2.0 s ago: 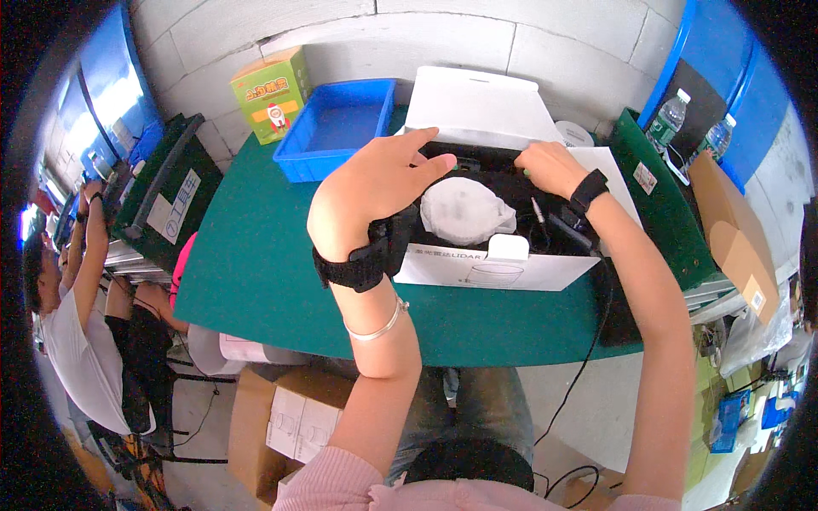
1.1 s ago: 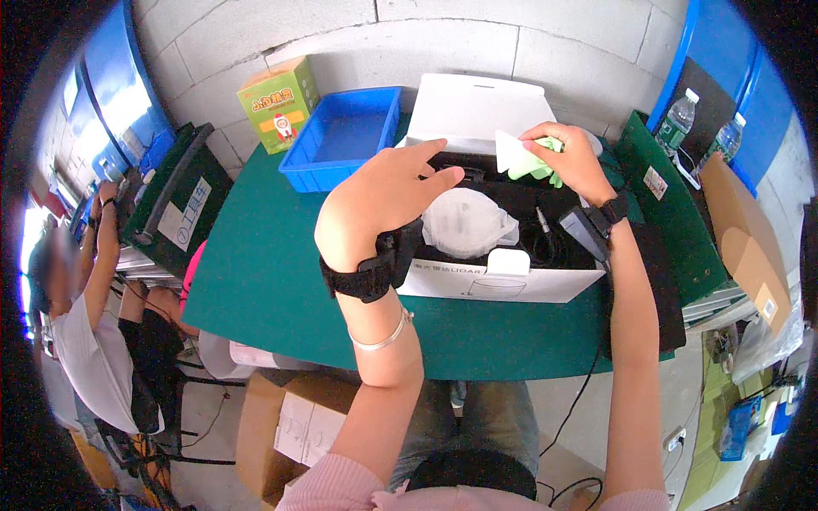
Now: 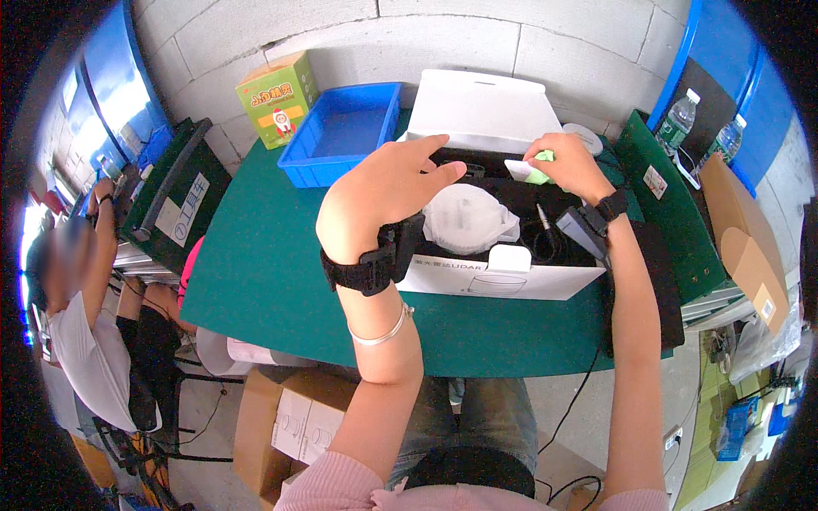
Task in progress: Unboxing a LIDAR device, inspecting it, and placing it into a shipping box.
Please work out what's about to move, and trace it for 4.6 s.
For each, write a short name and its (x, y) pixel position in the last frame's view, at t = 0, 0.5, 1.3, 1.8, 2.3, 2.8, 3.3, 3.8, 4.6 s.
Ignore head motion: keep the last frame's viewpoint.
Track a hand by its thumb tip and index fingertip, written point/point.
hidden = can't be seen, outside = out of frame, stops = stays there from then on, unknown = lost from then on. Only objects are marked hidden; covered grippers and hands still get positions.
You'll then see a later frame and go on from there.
blue and silver cylindrical LIDAR with cable: (464, 218) (464, 218) (464, 218) (453, 216) (457, 213) (465, 202) (460, 220) (462, 210) (465, 205)
translucent white plastic bag: (468, 217) (468, 217) (468, 217) (452, 214) (456, 212) (465, 201) (461, 220) (463, 208) (466, 203)
light green cleaning cloth: (541, 167) (551, 140) (500, 215) (502, 241) (495, 245) (493, 200) (516, 240) (510, 233) (527, 230)
small white packet: (518, 170) (540, 176) hidden hidden hidden hidden hidden hidden hidden
left hand: (458, 166)/(441, 151) (454, 165)/(434, 142) (439, 161)/(420, 141) (419, 157)/(396, 136) (424, 154)/(406, 139) (441, 160)/(428, 178) (419, 163)/(401, 163) (437, 227)/(427, 225) (471, 257)/(435, 222)
right hand: (533, 162)/(530, 160) (554, 127)/(546, 122) (474, 241)/(483, 191) (452, 245)/(453, 173) (456, 246)/(453, 168) (472, 232)/(466, 165) (464, 250)/(469, 188) (461, 247)/(467, 179) (476, 243)/(478, 176)

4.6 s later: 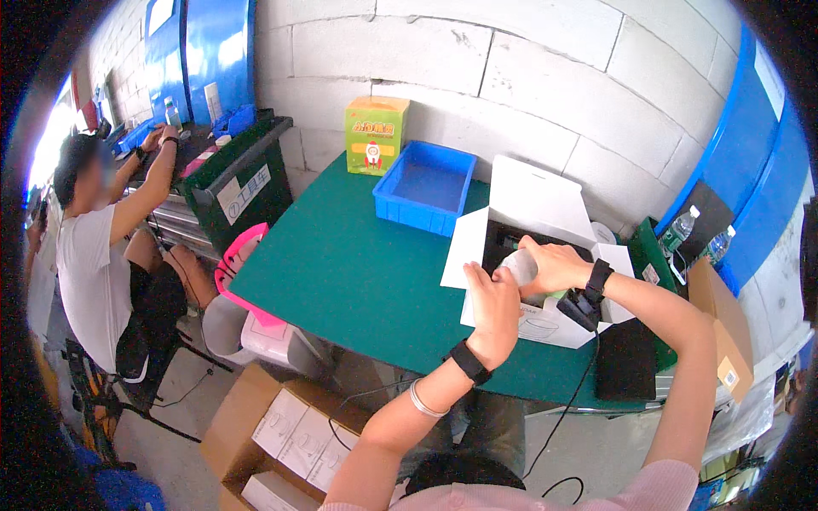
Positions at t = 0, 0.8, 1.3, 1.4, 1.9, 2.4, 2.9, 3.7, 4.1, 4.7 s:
blue and silver cylindrical LIDAR with cable: (518, 268) (535, 266) (534, 274) (538, 274) (577, 264) (613, 333) (515, 349) (432, 338) (478, 335) (534, 374)
translucent white plastic bag: (518, 267) (536, 266) (533, 274) (537, 274) (571, 263) (596, 332) (502, 340) (429, 330) (470, 327) (521, 366)
light green cleaning cloth: (555, 295) (581, 298) (572, 304) (574, 306) (615, 290) (676, 362) (633, 424) (556, 376) (610, 377) hidden
left hand: (511, 307)/(493, 275) (517, 313)/(494, 293) (540, 317)/(499, 290) (547, 315)/(503, 286) (578, 310)/(544, 263) (622, 346)/(584, 291) (561, 402)/(520, 346) (491, 375)/(431, 324) (521, 373)/(464, 312) (562, 431)/(535, 355)
right hand: (519, 297)/(527, 249) (545, 287)/(554, 234) (545, 302)/(556, 240) (548, 302)/(562, 240) (586, 308)/(608, 221) (612, 402)/(672, 305) (592, 451)/(617, 450) (552, 343)/(561, 315) (612, 349)/(611, 340) (543, 411)/(577, 362)

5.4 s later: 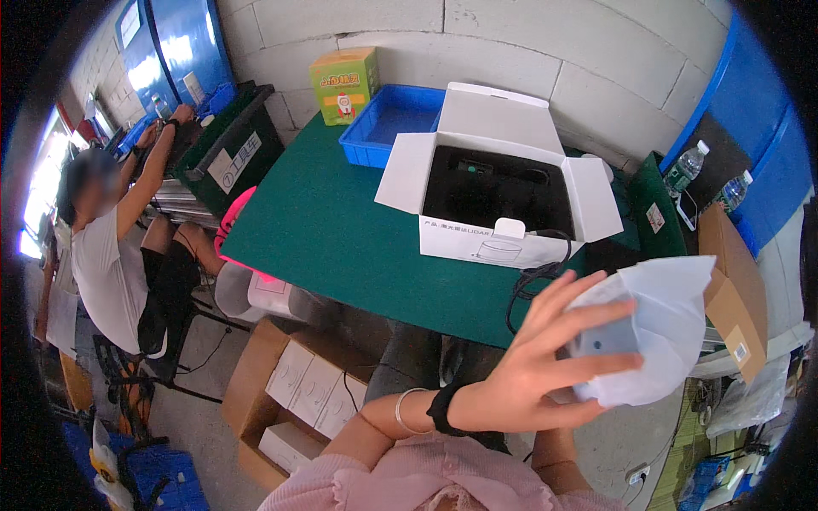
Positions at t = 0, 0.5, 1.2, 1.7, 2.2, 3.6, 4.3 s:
blue and silver cylindrical LIDAR with cable: (626, 339) (598, 348) (644, 329) (654, 156) (618, 133) (566, 143) (554, 132)
translucent white plastic bag: (639, 332) (617, 288) (348, 223) (328, 235) (344, 220) stops
light green cleaning cloth: hidden hidden (571, 352) (617, 255) (600, 226) (592, 242) (584, 216)
left hand: (597, 395)/(623, 357) (598, 233)/(599, 218) (308, 248)/(298, 241) (285, 266)/(277, 244) (294, 243)/(290, 224) (567, 183)/(522, 89) (550, 139)/(508, 98)
right hand: (515, 369)/(534, 350) (519, 361)/(532, 350) (593, 331)/(598, 323) (629, 202)/(663, 170) (625, 160)/(617, 147) (631, 164)/(570, 145) (601, 137)/(538, 129)

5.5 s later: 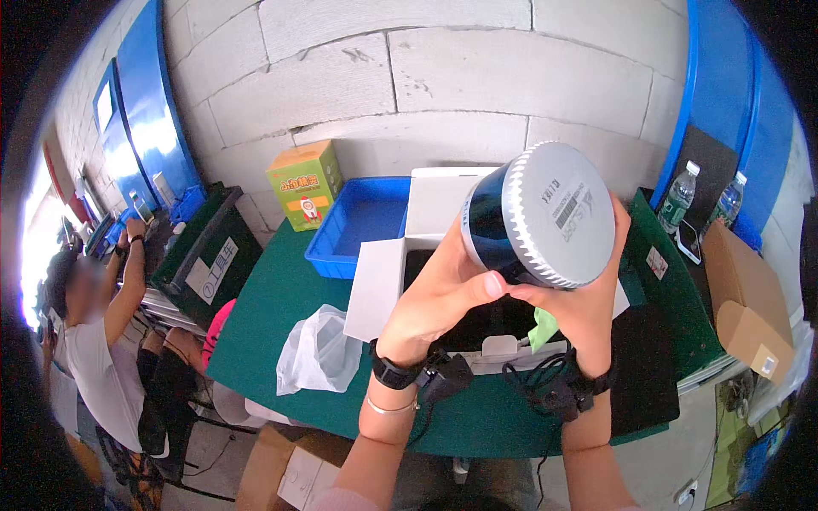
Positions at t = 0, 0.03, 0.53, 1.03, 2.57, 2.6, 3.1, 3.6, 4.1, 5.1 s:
blue and silver cylindrical LIDAR with cable: (539, 217) (538, 217) (530, 250) (519, 287) (516, 235) (516, 234) (544, 268) (566, 282) (584, 317) (493, 257)
light green cleaning cloth: (543, 327) (542, 327) (552, 333) (578, 353) (576, 265) (576, 265) (589, 306) (599, 258) (597, 285) (642, 302)
left hand: (512, 279)/(495, 189) (509, 278)/(491, 188) (414, 217)/(480, 192) (476, 237)/(521, 208) (449, 216)/(507, 196) (448, 216)/(506, 196) (542, 292)/(519, 189) (574, 326)/(518, 176) (584, 363)/(526, 189) (423, 232)/(441, 165)
right hand: (500, 295)/(596, 190) (500, 293)/(596, 190) (516, 286)/(592, 190) (525, 362)/(537, 234) (605, 244)/(565, 186) (606, 242)/(565, 188) (653, 251)/(571, 184) (628, 252)/(585, 218) (693, 306)/(572, 261) (647, 309)/(655, 211)

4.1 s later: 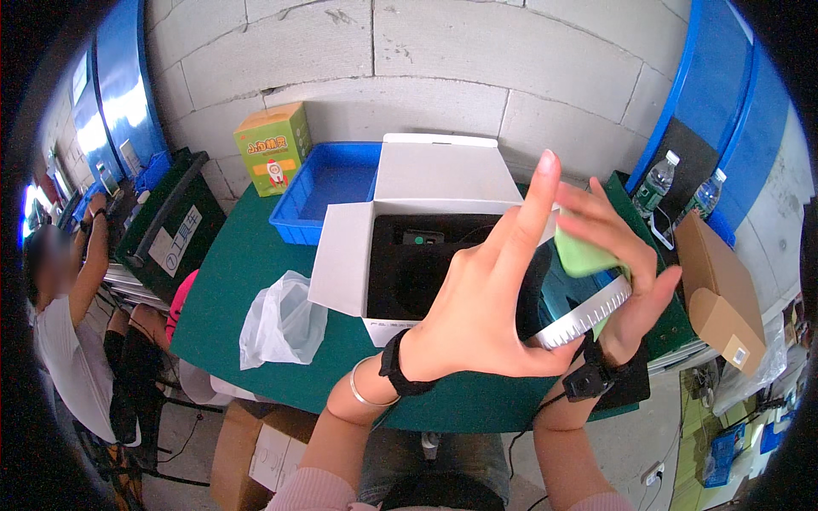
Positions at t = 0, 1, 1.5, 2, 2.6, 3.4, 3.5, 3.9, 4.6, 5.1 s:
blue and silver cylindrical LIDAR with cable: (571, 284) (473, 219) (510, 278) (531, 258) (587, 166) (690, 175) (690, 180) (672, 183) (632, 250) (502, 227)
translucent white plastic bag: (282, 322) (282, 322) (282, 322) (282, 322) (282, 322) (282, 322) (298, 328) (602, 180) (504, 248) (417, 141)
light green cleaning cloth: (585, 252) (629, 273) (605, 293) (585, 308) (573, 265) (633, 265) (631, 268) (628, 271) (608, 262) (587, 254)
left hand: (566, 334)/(517, 146) (402, 186)/(422, 122) (485, 253)/(441, 118) (487, 204)/(476, 137) (490, 246)/(508, 200) (282, 299)/(262, 275) (260, 305)/(255, 293) (269, 213)/(258, 179) (470, 213)/(469, 167) (409, 189)/(405, 139)
right hand: (684, 279)/(557, 227) (640, 277)/(642, 186) (571, 319)/(529, 222) (595, 261)/(545, 217) (657, 180)/(581, 155) (716, 222)/(626, 183) (711, 223)/(626, 189) (707, 231)/(635, 195) (686, 298)/(679, 227) (525, 284)/(564, 188)

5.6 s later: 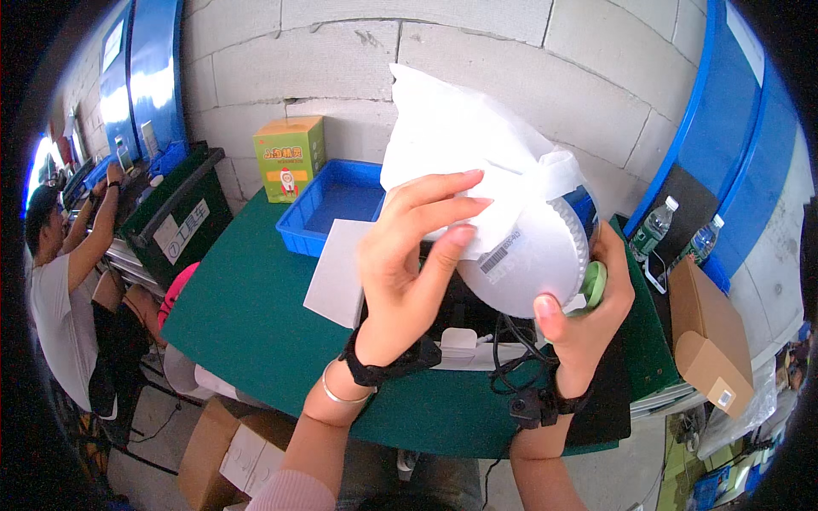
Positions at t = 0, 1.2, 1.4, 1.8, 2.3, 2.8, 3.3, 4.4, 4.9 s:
blue and silver cylindrical LIDAR with cable: (527, 245) (545, 238) (547, 232) (543, 241) (530, 246) (537, 214) (548, 229) (467, 246) (428, 290)
translucent white plastic bag: (473, 160) (519, 173) (519, 174) (521, 184) (516, 196) (539, 198) (551, 216) (475, 234) (424, 285)
light green cleaning cloth: (593, 284) (532, 336) (523, 343) (540, 333) (531, 344) (525, 332) (557, 337) (532, 308) (496, 318)
left hand: (474, 236)/(477, 200) (551, 316)/(512, 227) (555, 322)/(502, 217) (492, 261)/(428, 162) (516, 322)/(508, 222) (536, 290)/(469, 175) (511, 317)/(479, 158) (449, 276)/(412, 172) (405, 323)/(414, 241)
right hand: (529, 293)/(584, 221) (557, 289)/(588, 232) (591, 273)/(593, 239) (608, 222)/(578, 199) (596, 221)/(565, 198) (591, 216)/(561, 195) (568, 216)/(537, 205) (510, 216)/(485, 219) (455, 257)/(435, 263)

